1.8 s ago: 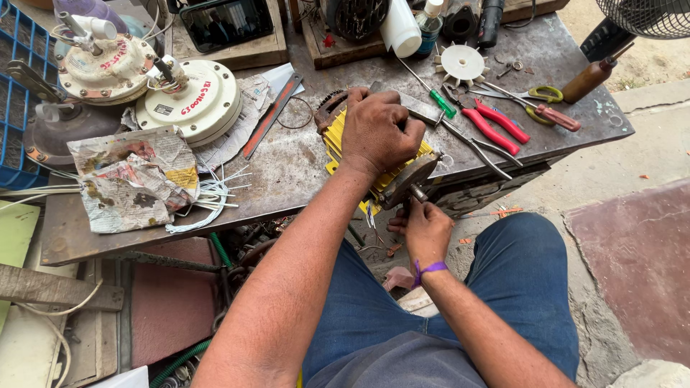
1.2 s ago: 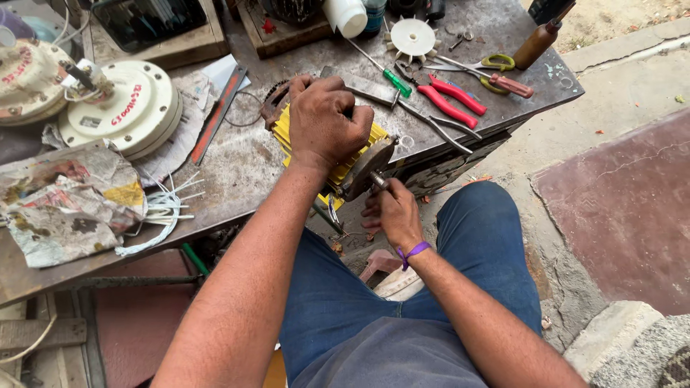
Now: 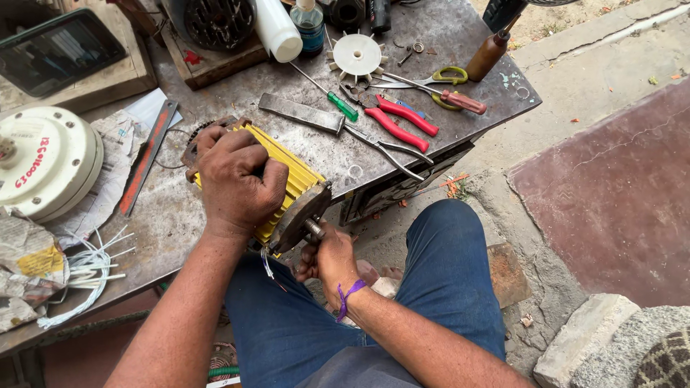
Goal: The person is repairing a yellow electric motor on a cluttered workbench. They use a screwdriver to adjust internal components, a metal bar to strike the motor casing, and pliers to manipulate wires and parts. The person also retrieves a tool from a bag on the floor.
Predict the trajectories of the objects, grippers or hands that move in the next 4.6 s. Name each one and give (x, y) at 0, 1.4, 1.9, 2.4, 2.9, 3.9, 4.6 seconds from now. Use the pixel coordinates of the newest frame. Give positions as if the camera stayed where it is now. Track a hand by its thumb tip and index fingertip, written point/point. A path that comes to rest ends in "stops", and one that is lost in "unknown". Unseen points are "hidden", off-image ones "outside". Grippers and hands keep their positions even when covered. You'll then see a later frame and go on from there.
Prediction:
yellow electric motor: (262, 185) (266, 158) (269, 150) (271, 156) (263, 147) (254, 146) (253, 147)
small metal nut: (410, 47) hidden hidden hidden (321, 214) (302, 200) (307, 197)
left hand: (271, 162)/(261, 175) (280, 150)/(272, 168) (288, 135)/(279, 154) (294, 132)/(287, 152) (290, 110)/(282, 131) stops
right hand: (325, 222)/(309, 239) (420, 49)/(423, 47) (427, 63)/(429, 50) (407, 144)/(406, 146) (323, 215)/(327, 206) (309, 206)/(312, 197) (312, 194)/(310, 203)

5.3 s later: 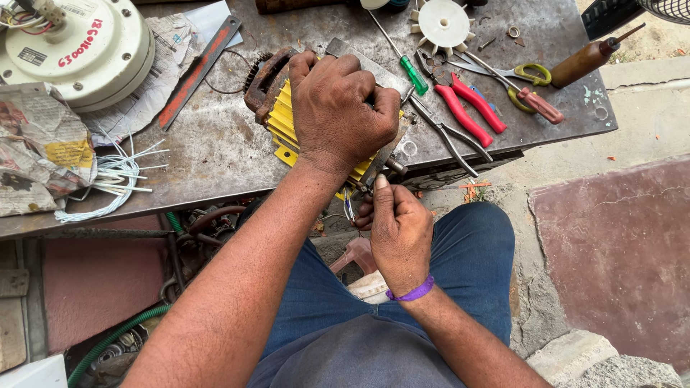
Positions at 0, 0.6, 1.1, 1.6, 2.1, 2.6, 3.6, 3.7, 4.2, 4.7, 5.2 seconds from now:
red-handled pliers: (461, 103) (461, 103) (461, 103) (461, 103) (461, 103) (461, 103) (474, 155) (472, 153) (461, 167) (468, 164) (464, 172)
left hand: (380, 85)/(366, 106) (381, 89)/(368, 107) (379, 91)/(365, 114) (373, 94)/(363, 112) (376, 91)/(363, 112) (376, 92)/(360, 116) stops
right hand: (379, 181)/(365, 204) (379, 186)/(370, 206) (349, 210)/(364, 225) (355, 213)/(365, 210) (360, 221)/(363, 214) (444, 167)/(443, 157) (506, 207)/(487, 159) (505, 200)/(485, 156) (490, 216)/(468, 185) (503, 207)/(479, 164) (494, 231)/(459, 202)

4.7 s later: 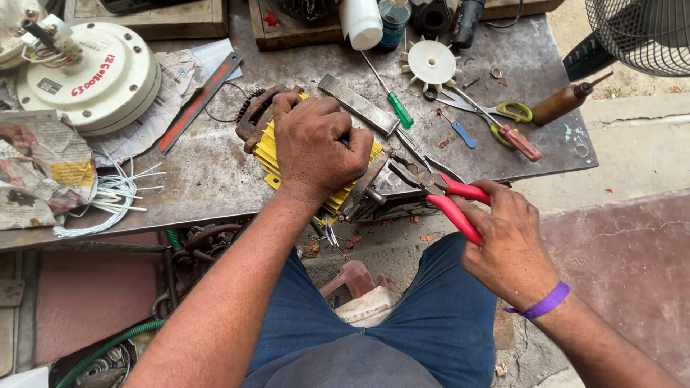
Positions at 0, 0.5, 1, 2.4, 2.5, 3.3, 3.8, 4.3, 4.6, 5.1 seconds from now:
red-handled pliers: (444, 196) (444, 202) (444, 193) (405, 261) (406, 258) (402, 258) (405, 259) (416, 226) stops
right hand: (478, 238)/(455, 196) (472, 260)/(440, 230) (474, 237)/(456, 202) (439, 310)/(419, 259) (438, 306)/(417, 255) (437, 303)/(412, 265) (441, 316)/(421, 306) (445, 265)/(424, 226) (444, 262)/(424, 225) (443, 271)/(424, 230)

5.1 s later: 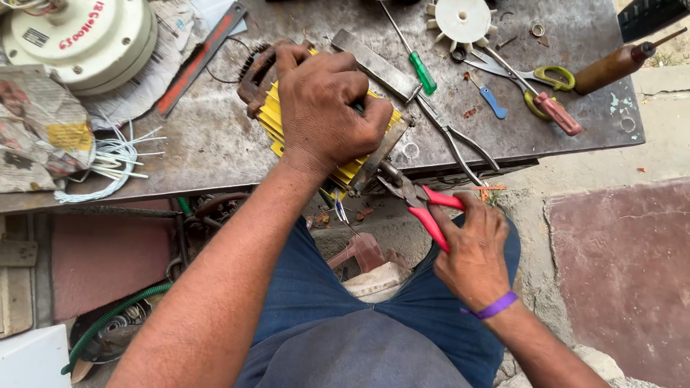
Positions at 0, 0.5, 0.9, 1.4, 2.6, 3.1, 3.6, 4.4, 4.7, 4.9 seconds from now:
red-handled pliers: (427, 205) (427, 222) (429, 197) (422, 230) (426, 204) (428, 203) (420, 212) (425, 208) (425, 203) (426, 201)
left hand: (371, 101)/(350, 115) (363, 90)/(343, 109) (369, 96)/(348, 110) (351, 86)/(332, 105) (359, 87)/(336, 104) (360, 87)/(336, 102) (359, 87)/(334, 103) (362, 83)/(342, 100) stops
right hand: (451, 254)/(436, 209) (447, 271)/(421, 232) (464, 231)/(438, 191) (444, 274)/(418, 241) (452, 251)/(438, 208) (453, 247)/(436, 201) (453, 264)/(423, 233) (448, 250)/(435, 219) (446, 242)/(439, 206) (445, 245)/(447, 227)

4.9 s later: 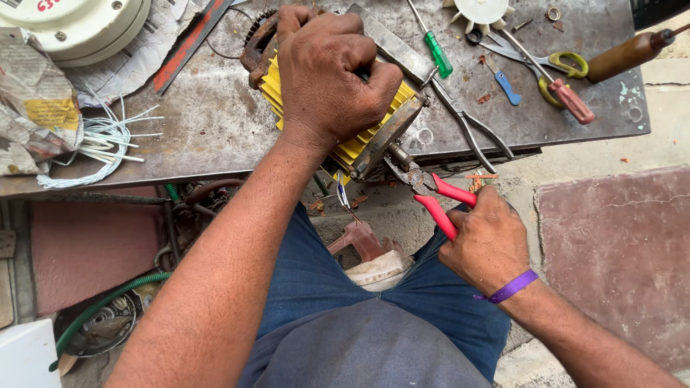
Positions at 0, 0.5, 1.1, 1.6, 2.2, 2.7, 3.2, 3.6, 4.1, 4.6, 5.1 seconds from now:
yellow electric motor: (334, 95) (334, 102) (340, 104) (337, 111) (334, 107) (325, 99) (325, 111) (337, 118) (307, 153) (285, 148) (294, 137)
red-handled pliers: (431, 192) (468, 197) (489, 171) (457, 223) (428, 233) (427, 234) (503, 155) (492, 145) (501, 121) stops
flat metal bar: (395, 45) (395, 45) (395, 45) (395, 45) (395, 45) (395, 45) (395, 45) (395, 45) (407, 67) (470, 45) outside
left hand: (377, 66)/(355, 83) (385, 72)/(364, 89) (392, 78)/(372, 91) (392, 78)/(376, 97) (396, 77)/(381, 91) (393, 72)/(383, 90) (387, 85)/(376, 80) (364, 129)/(271, 40) (246, 179)/(297, 63) (302, 123)/(234, 77) (305, 114)/(238, 62)
right hand: (451, 236)/(453, 218) (492, 245)/(475, 206) (509, 236)/(500, 198) (484, 276)/(462, 227) (443, 281)/(428, 240) (451, 291)/(422, 259) (498, 187)/(520, 171) (495, 171)/(516, 149) (382, 97)/(399, 72) (423, 74)/(414, 71) outside

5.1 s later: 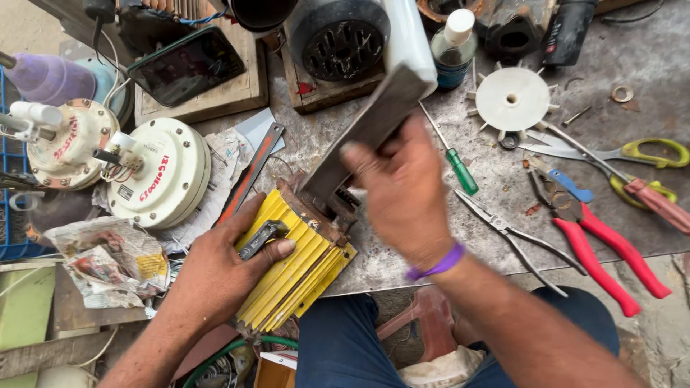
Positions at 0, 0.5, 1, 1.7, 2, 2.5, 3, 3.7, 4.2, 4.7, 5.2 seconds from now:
yellow electric motor: (289, 259) (289, 254) (283, 243) (277, 258) (271, 238) (259, 228) (267, 237) (262, 225) (282, 238) (302, 237) (326, 211)
flat metal bar: (364, 135) (346, 133) (435, 190) (481, 217) (501, 273) (483, 239) (399, 172) (517, 274) (466, 346) (480, 379) (491, 386)
left hand: (291, 244)/(259, 191) (295, 238)/(255, 193) (280, 228)/(240, 186) (280, 254)/(248, 226) (287, 262)/(244, 227) (283, 289)/(260, 289) (283, 292)/(281, 293) (302, 270)/(274, 265) (310, 225)/(273, 216) (313, 210)/(298, 188) (316, 176)/(308, 162)
right hand: (355, 142)/(372, 117) (339, 151)/(352, 127) (421, 192)/(439, 176) (459, 215)/(470, 202) (482, 252)/(502, 231) (510, 214)/(526, 196) (427, 168)/(444, 149) (544, 234)/(537, 220) (455, 325)/(460, 299) (471, 354)/(472, 325) (496, 360)/(500, 346)

